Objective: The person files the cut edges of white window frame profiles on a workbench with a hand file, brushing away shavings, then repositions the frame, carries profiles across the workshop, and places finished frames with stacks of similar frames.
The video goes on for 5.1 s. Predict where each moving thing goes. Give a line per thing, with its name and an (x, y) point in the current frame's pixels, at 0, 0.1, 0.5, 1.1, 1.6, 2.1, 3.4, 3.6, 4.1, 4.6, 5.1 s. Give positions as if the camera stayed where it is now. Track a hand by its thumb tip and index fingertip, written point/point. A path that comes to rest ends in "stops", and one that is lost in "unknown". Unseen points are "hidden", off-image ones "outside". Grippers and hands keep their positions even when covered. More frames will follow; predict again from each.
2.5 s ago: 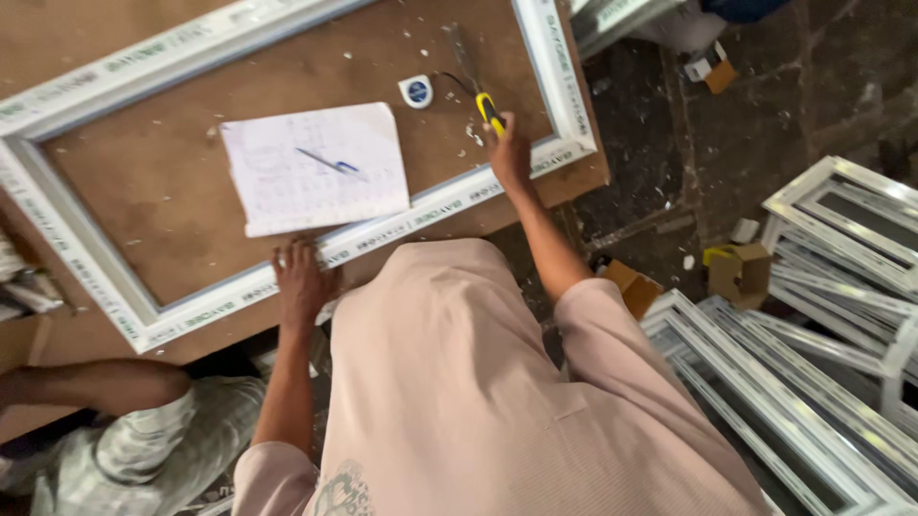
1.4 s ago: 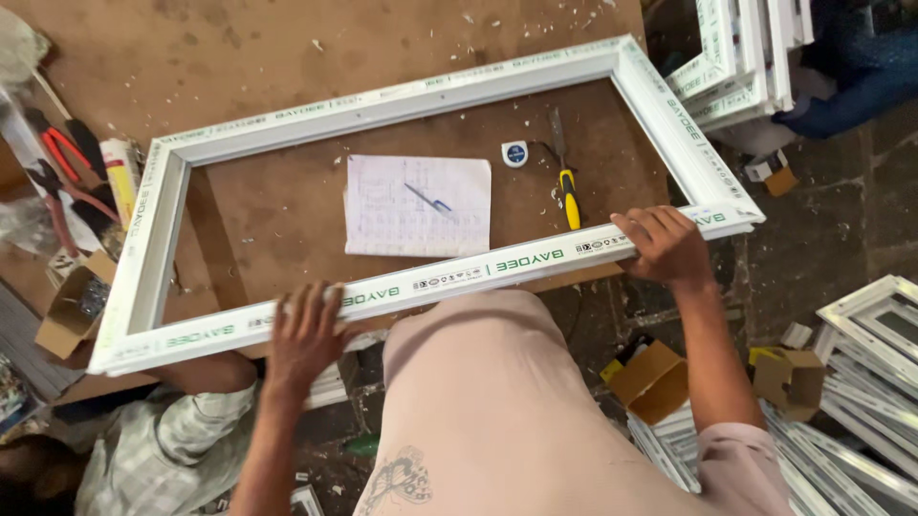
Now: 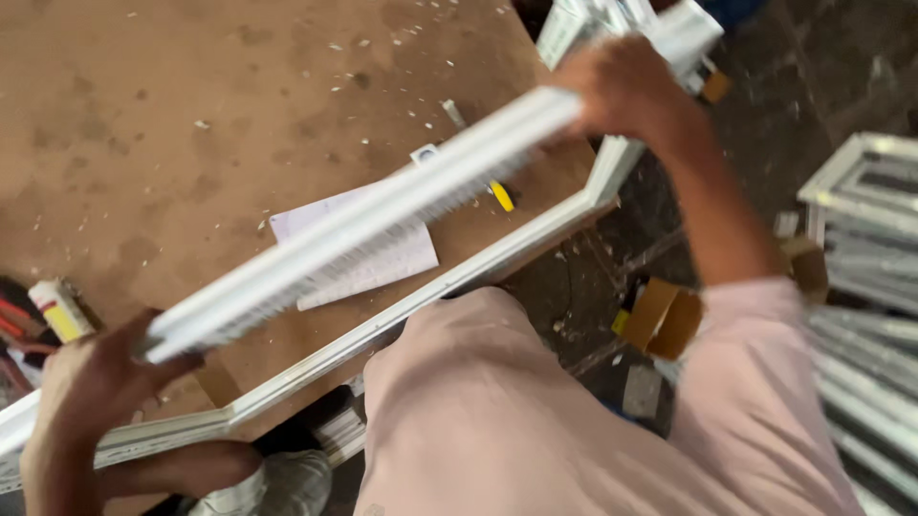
white rectangular window frame: (380, 265) (375, 251) (376, 228) (368, 223) (373, 212) (372, 212) (387, 224) (378, 250) (367, 248) (367, 248) (360, 238)
left hand: (200, 357)/(163, 324) (193, 325)/(144, 294) (184, 293)/(137, 258) (208, 262)/(165, 249) (250, 214)/(204, 220) (287, 197)/(214, 175) unknown
right hand: (543, 148)/(549, 91) (506, 121)/(523, 53) (526, 118)/(578, 75) (532, 118)/(561, 85) (571, 96)/(594, 57) (595, 122)/(633, 109) (619, 169)/(633, 150) (632, 171)/(652, 158) (638, 187)/(640, 174) (638, 180)/(635, 172) (628, 180)/(625, 166)

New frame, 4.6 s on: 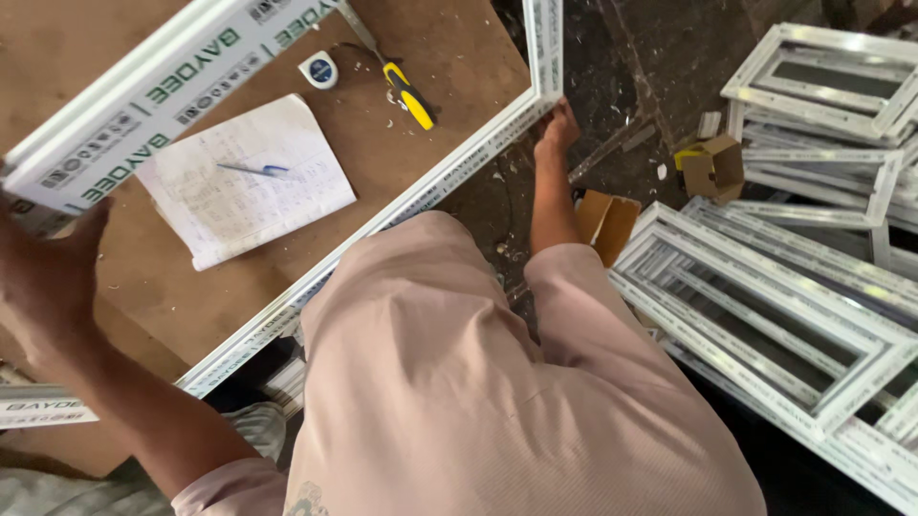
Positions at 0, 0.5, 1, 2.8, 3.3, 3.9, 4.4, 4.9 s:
white rectangular window frame: (265, 186) (246, 175) (19, 5) outside outside (93, 227) (193, 179) (207, 148)
left hand: (102, 229)/(31, 206) (24, 271)/outside outside outside outside (231, 339)/(247, 318) (275, 295)/(302, 273) (288, 269)/(322, 273)
right hand: (565, 80)/(561, 70) (553, 80)/(550, 64) outside unknown

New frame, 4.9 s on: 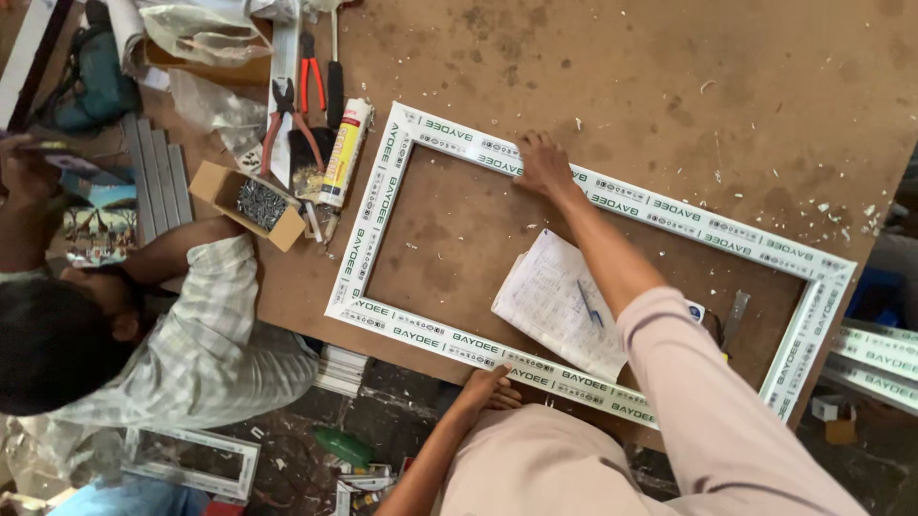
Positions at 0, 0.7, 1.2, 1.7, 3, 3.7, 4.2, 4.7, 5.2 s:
white rectangular window frame: (581, 275) (577, 276) (555, 262) (522, 241) (516, 238) (521, 245) (520, 243) (523, 245) (529, 249)
hand file with yellow and black handle: (732, 327) (726, 343) (573, 326) (450, 200) (431, 183) (427, 185) (427, 175) (428, 179) (432, 183)
left hand: (509, 361)/(513, 383) (412, 224)/(394, 221) (425, 151)/(389, 136) (425, 158)/(390, 137) (422, 159)/(396, 144) (421, 162)/(394, 144) (422, 161)/(396, 147) (424, 162)/(394, 142) (420, 162)/(391, 138)
right hand: (509, 177)/(513, 139) (697, 360)/(730, 364) (565, 352)/(582, 336) (459, 229)/(469, 209) (440, 214)/(453, 195) (434, 209)/(443, 197) (436, 209)/(448, 193) stops

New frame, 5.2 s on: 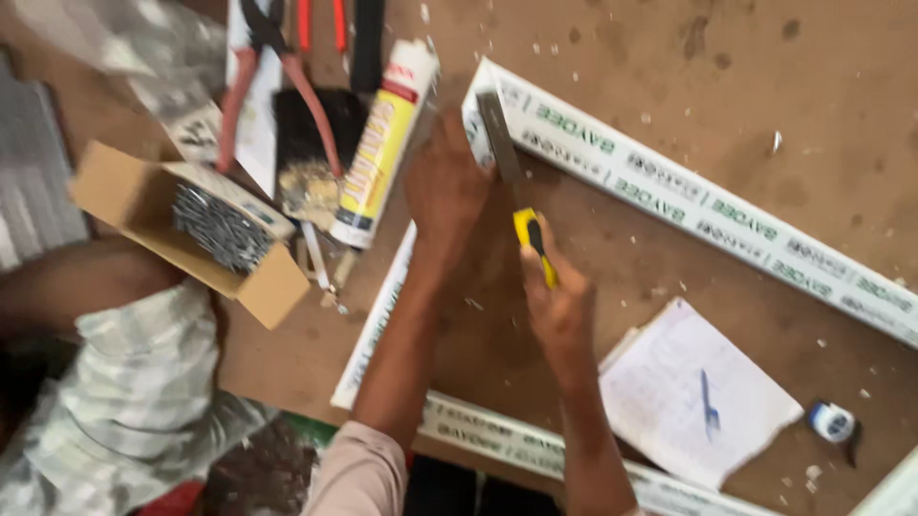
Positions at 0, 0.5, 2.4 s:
hand file with yellow and black handle: (521, 201) (518, 204) (694, 107)
left hand: (496, 154)/(455, 109) (495, 148)/(454, 101) (491, 25)/(419, 72)
right hand: (525, 249)/(541, 220) (520, 241)/(537, 204) (694, 137)/(729, 107)

